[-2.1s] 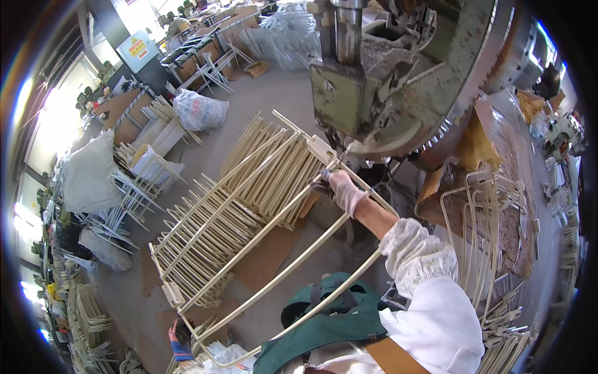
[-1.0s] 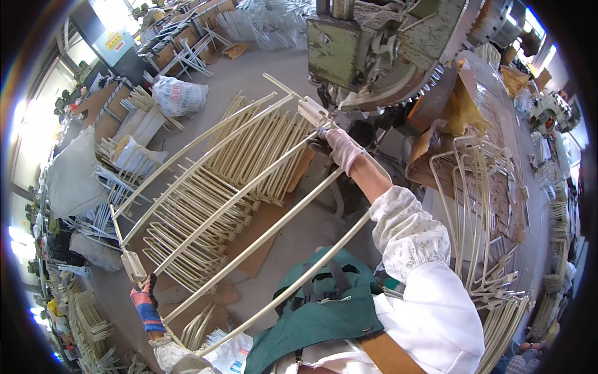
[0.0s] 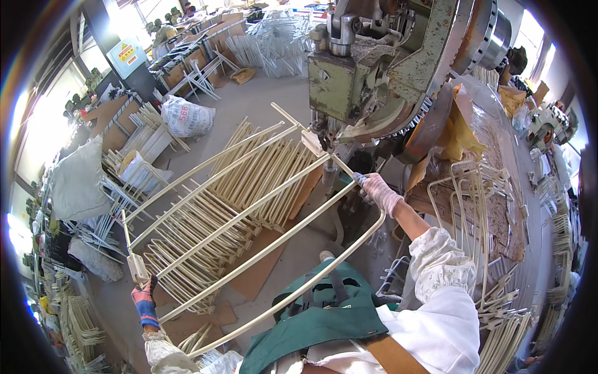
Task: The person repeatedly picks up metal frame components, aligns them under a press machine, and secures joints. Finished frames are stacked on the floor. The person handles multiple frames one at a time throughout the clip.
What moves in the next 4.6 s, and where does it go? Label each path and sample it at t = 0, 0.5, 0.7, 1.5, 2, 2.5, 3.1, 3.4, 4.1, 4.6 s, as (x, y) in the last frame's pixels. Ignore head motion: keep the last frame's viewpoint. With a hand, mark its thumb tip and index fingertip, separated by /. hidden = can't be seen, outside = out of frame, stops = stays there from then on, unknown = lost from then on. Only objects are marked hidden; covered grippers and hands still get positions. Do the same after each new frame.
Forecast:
cream metal frame with crossbars: (243, 216) (235, 238) (219, 257) (256, 258) (266, 250) (267, 256) (271, 250) (271, 252) (272, 257) (267, 258)
left hand: (148, 278)/(146, 279) (138, 301)/(144, 299) (133, 330)/(140, 330) (135, 310)/(143, 320) (150, 302)/(158, 314) (151, 307)/(159, 320) (151, 304)/(158, 318) (151, 306)/(158, 319) (148, 310)/(155, 322) (149, 314)/(157, 327)
right hand: (355, 175)/(360, 187) (341, 192)/(335, 191) (314, 194)/(311, 199) (332, 154)/(329, 167) (339, 146)/(338, 156) (338, 148)/(336, 164) (340, 148)/(339, 161) (337, 148)/(337, 158) (340, 148)/(338, 160) (333, 146)/(332, 161)

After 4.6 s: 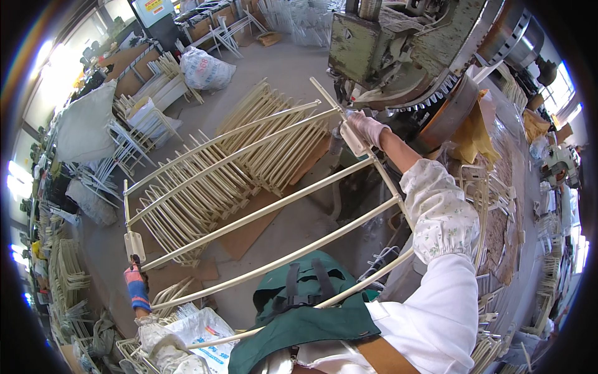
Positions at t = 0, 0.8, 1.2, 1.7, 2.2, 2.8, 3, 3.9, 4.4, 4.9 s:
cream metal frame with crossbars: (258, 213) (261, 215) (263, 212) (263, 214) (258, 222) (260, 224) (257, 227) (259, 207) (250, 200) (257, 206)
left hand: (131, 256)/(136, 271) (135, 258)/(141, 273) (132, 261)/(137, 275) (138, 259)/(143, 275) (147, 261)/(153, 276) (155, 265)/(158, 276) (164, 258)/(159, 253) (147, 198)/(146, 207) (142, 190)/(141, 199) (136, 184)/(141, 197)
right hand: (347, 114)/(343, 129) (357, 118)/(353, 125) (351, 116)/(346, 126) (345, 121)/(342, 129) (315, 120)/(309, 126) (318, 122)/(312, 127) (317, 123)/(312, 127) (370, 131)/(368, 137) (362, 130)/(355, 149) (373, 131)/(360, 142)

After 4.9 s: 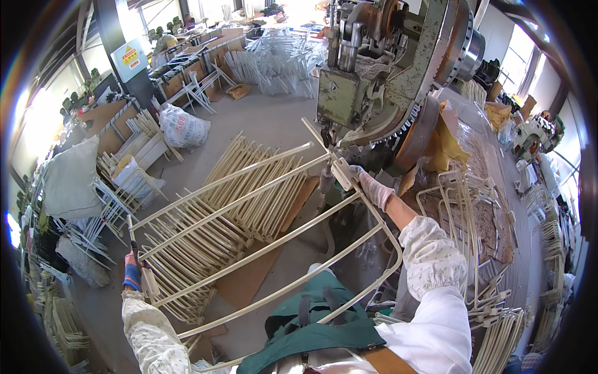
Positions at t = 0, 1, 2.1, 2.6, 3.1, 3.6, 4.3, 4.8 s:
cream metal frame with crossbars: (262, 251) (199, 260) (255, 256) (220, 265) (235, 247) (246, 253) (257, 275) (257, 267)
left hand: (132, 244)/(138, 257) (72, 326)/(74, 319) (157, 285)/(151, 286) (133, 272)/(131, 274) (157, 305)/(150, 302) (92, 243)/(96, 254) (120, 238)/(121, 248) (123, 239)/(124, 250)
right hand: (354, 163)/(344, 175) (297, 152)/(290, 140) (285, 166)/(270, 133) (270, 195)/(258, 160) (250, 106)/(240, 71) (339, 78)/(338, 93) (332, 168)/(334, 180) (329, 157)/(328, 170)

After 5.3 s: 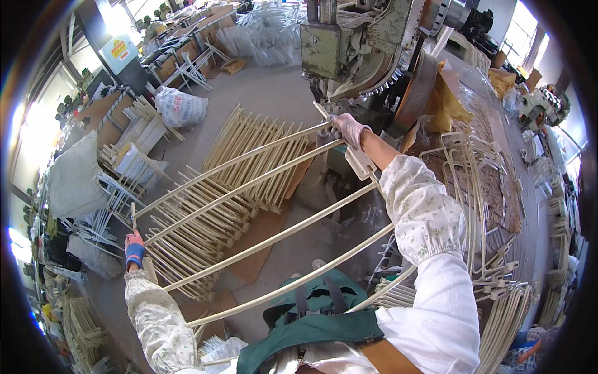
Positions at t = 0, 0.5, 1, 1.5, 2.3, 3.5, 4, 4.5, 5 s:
cream metal frame with crossbars: (266, 231) (260, 241) (260, 238) (253, 226) (236, 204) (197, 242) (148, 235) (119, 280) (137, 294)
left hand: (134, 228)/(136, 238) (136, 237)/(136, 246) (147, 235)/(143, 227) (142, 196)/(142, 208) (137, 147)/(129, 156) (143, 201)/(128, 194) (96, 285)/(98, 295) (147, 308)/(151, 308) (157, 302)/(160, 301)
right hand: (328, 119)/(329, 129) (308, 125)/(302, 129) (306, 120)/(303, 124) (313, 121)/(309, 123) (336, 155)/(329, 158) (260, 199)/(255, 149) (234, 207)/(217, 215) (131, 284)/(127, 277) (160, 303)/(156, 299)

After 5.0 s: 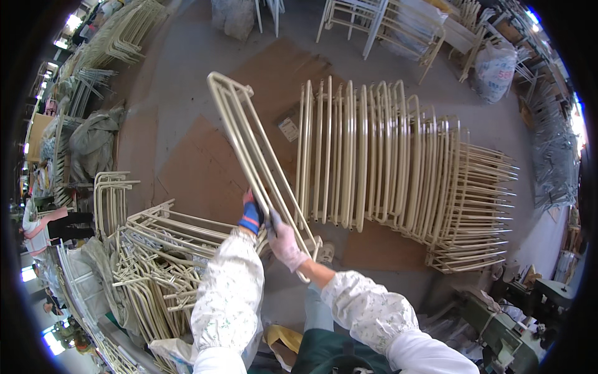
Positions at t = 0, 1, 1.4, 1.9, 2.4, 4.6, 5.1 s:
cream metal frame with crossbars: (260, 168) (310, 147) (322, 163) hidden hidden hidden hidden
left hand: (259, 182)/(266, 187) (300, 172)/(300, 174) (351, 227)/(348, 224) (401, 338)/(398, 332) (432, 336)/(431, 328) outside outside
right hand: (276, 225)/(277, 209) (282, 210)/(284, 203) (362, 320)/(366, 314) outside outside outside unknown

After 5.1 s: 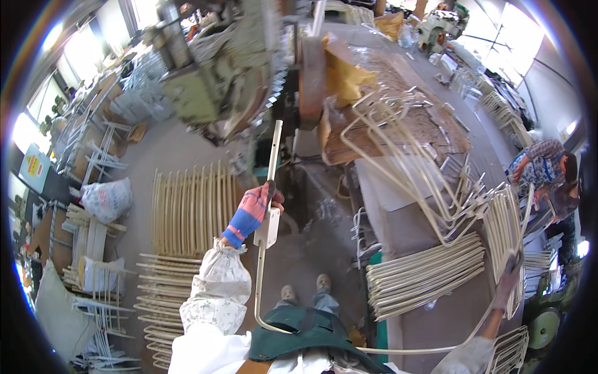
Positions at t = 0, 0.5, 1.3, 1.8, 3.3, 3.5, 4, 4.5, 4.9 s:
U-shaped cream tube with brackets: (374, 351) (353, 356) (373, 321) (360, 325) (361, 310) stops
cream metal crossbar tube: hidden hidden hidden hidden (398, 267) (401, 264) (412, 260) (340, 220) (317, 175)
left hand: (268, 184)/(278, 201) (229, 187)/(230, 196) (231, 169)/(237, 188) (239, 170)/(237, 185) (337, 293)/(329, 293) (341, 289)/(334, 284) (360, 282)/(362, 272) (294, 230)/(307, 217) (305, 217)/(304, 205)
right hand: (514, 257)/(521, 250) (476, 196)/(485, 179) (462, 145)/(468, 140) (445, 180)/(447, 178) (435, 241)/(456, 227) (442, 235)/(464, 228) (445, 251)/(449, 250) (433, 221)/(437, 209) (391, 199)/(385, 191)

